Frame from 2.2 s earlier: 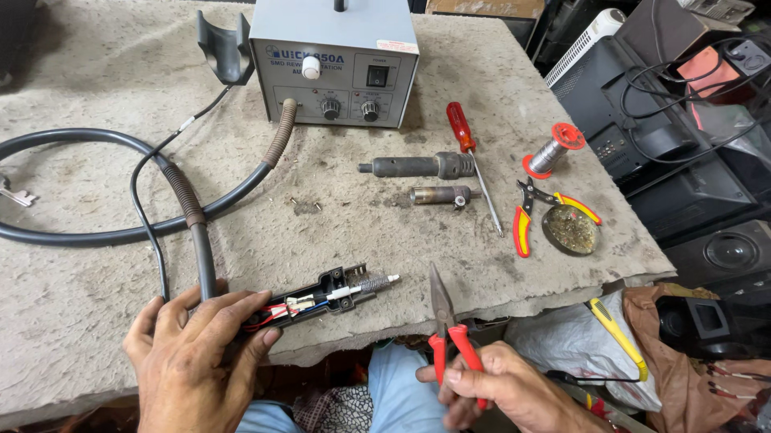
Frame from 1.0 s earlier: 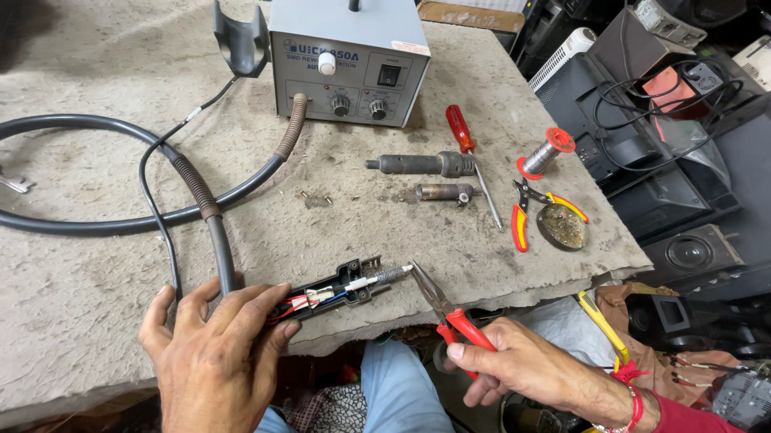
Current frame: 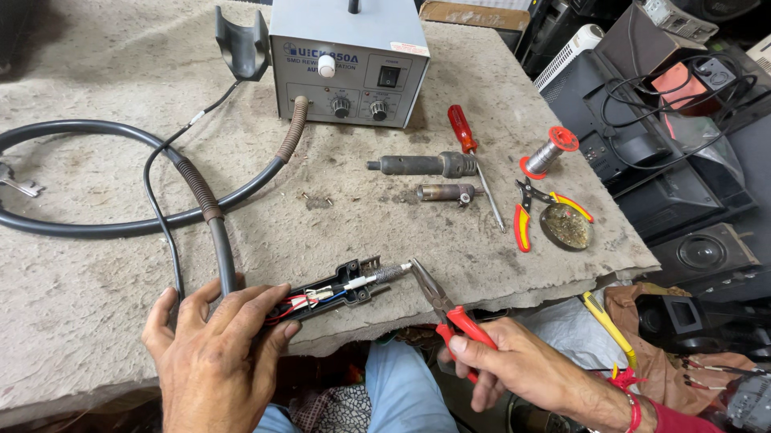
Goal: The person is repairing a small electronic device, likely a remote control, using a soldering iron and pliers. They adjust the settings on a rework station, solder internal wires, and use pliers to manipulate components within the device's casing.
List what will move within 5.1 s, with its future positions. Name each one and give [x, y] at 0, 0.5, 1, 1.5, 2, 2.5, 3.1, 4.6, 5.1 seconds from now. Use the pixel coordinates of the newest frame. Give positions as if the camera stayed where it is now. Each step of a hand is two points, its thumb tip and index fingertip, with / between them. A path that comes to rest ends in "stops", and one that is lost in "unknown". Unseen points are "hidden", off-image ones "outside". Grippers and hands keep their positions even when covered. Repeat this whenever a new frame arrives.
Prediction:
red-handled needle-nose pliers: [449, 314] [454, 318] [451, 315] [450, 315] [452, 315] [451, 313] [467, 311] [463, 339] [461, 340]
opened black hot-air handpiece with heating element and hose: [317, 296] [318, 297] [317, 297] [315, 298] [315, 299] [314, 298] [316, 304] [284, 291] [284, 291]
left hand: [294, 328]/[280, 289] [293, 329]/[279, 290] [293, 330]/[281, 290] [290, 332]/[277, 290] [290, 332]/[277, 291] [292, 332]/[277, 293] [283, 337]/[275, 293] [255, 312]/[258, 271] [254, 313]/[257, 272]
right hand: [459, 339]/[456, 366] [464, 344]/[458, 370] [461, 338]/[475, 376] [462, 341]/[462, 371] [459, 336]/[484, 373] [457, 336]/[470, 357] [477, 356]/[456, 358] [479, 371]/[469, 345] [474, 368]/[465, 348]

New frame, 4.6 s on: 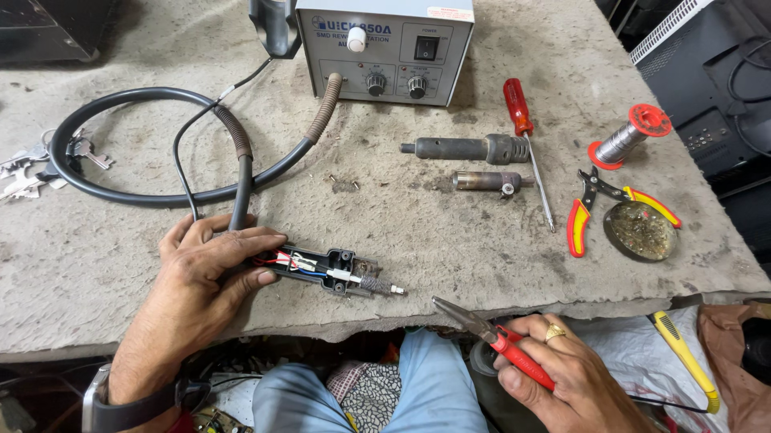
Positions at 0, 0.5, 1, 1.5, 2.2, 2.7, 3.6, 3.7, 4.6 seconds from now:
red-handled needle-nose pliers: [494, 337] [491, 338] [493, 339] [532, 282] [509, 250] stops
opened black hot-air handpiece with heating element and hose: [306, 265] [306, 265] [305, 265] [306, 266] [300, 264] [301, 263] [332, 239] [323, 249] [298, 278]
left hand: [276, 283]/[282, 242] [276, 283]/[281, 243] [275, 283]/[280, 244] [276, 283]/[280, 243] [270, 279]/[275, 241] [270, 280]/[274, 238] [303, 251]/[299, 212] [296, 259]/[292, 221] [275, 289]/[273, 250]
right hand: [506, 374]/[501, 344] [502, 370]/[495, 347] [506, 373]/[501, 347] [538, 317]/[552, 298] [491, 215]/[506, 195] [417, 95]/[394, 72] unknown

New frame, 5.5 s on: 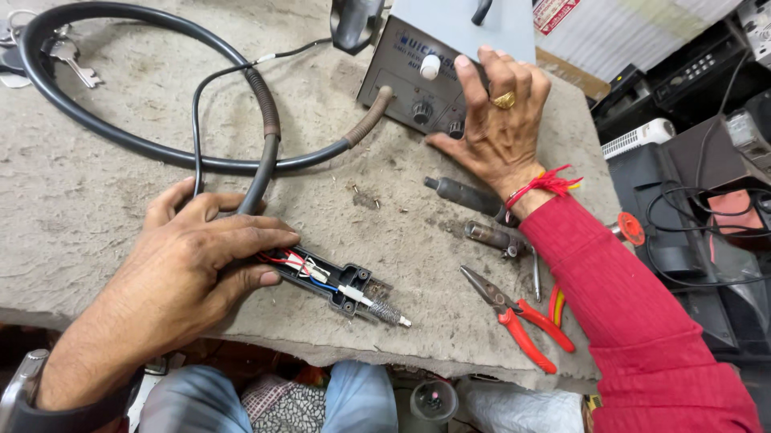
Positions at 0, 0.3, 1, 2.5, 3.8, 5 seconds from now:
right hand: [434, 144]/[468, 65] [435, 158]/[474, 69] [493, 350]/[440, 277] [442, 341]/[368, 245] [366, 427]/[343, 260] [358, 424]/[347, 262]

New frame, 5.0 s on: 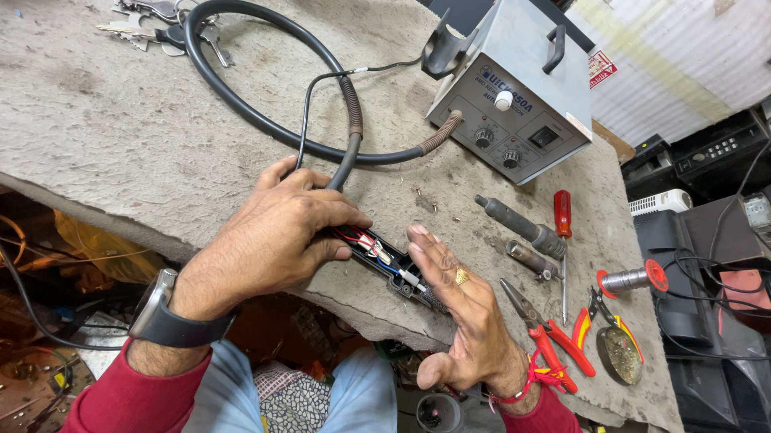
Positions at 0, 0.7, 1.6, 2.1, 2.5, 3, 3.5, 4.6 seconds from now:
opened black hot-air handpiece with heating element and hose: [378, 254] [380, 256] [392, 257] [392, 254] [379, 269] [359, 278] [390, 273] [426, 266]
left hand: [351, 260]/[371, 222] [352, 260]/[372, 223] [335, 253]/[380, 228] [322, 260]/[381, 227] [312, 277]/[361, 239] [297, 281]/[350, 248] [357, 257]/[394, 247] [391, 253]/[422, 238]
right hand: [420, 383]/[417, 245] [600, 329]/[559, 251] [557, 320]/[561, 300] [546, 315]/[555, 301] [547, 315]/[555, 301] [538, 313]/[548, 302] stops

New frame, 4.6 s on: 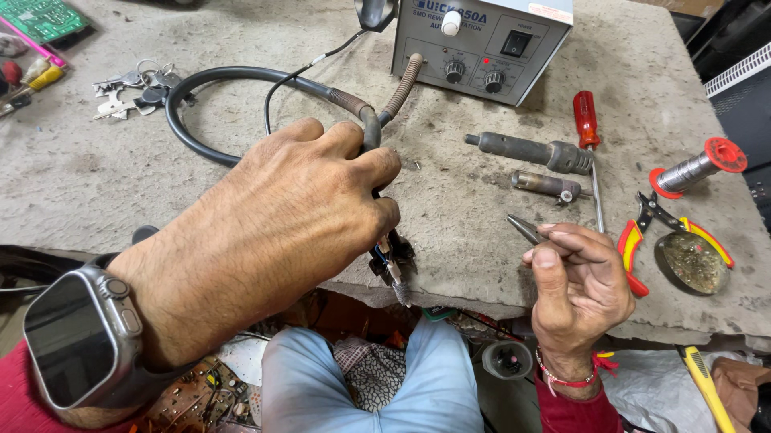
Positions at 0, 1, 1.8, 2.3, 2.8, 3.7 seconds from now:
opened black hot-air handpiece with heating element and hose: [381, 237] [372, 239] [376, 221] stops
left hand: [340, 234]/[367, 211] [324, 231]/[359, 210] [337, 225]/[357, 190] [347, 238]/[354, 199] [345, 236]/[352, 197] [345, 235]/[353, 193]
right hand: [545, 249]/[558, 239] [546, 250]/[558, 242] [562, 255]/[568, 249] [410, 327]/[419, 312] [381, 312]/[398, 273] [384, 319]/[402, 285]

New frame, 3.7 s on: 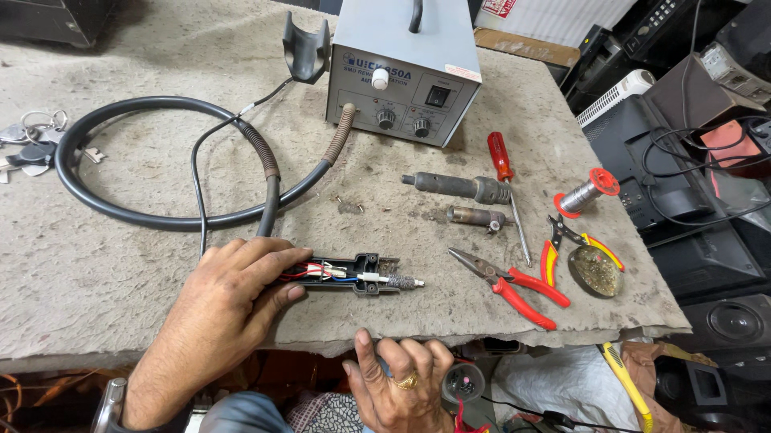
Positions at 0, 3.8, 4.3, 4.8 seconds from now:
opened black hot-air handpiece with heating element and hose: [333, 273] [312, 286] stops
right hand: [348, 368]/[363, 333] [398, 296]/[406, 261] [398, 305]/[409, 257] [426, 299]/[427, 280]

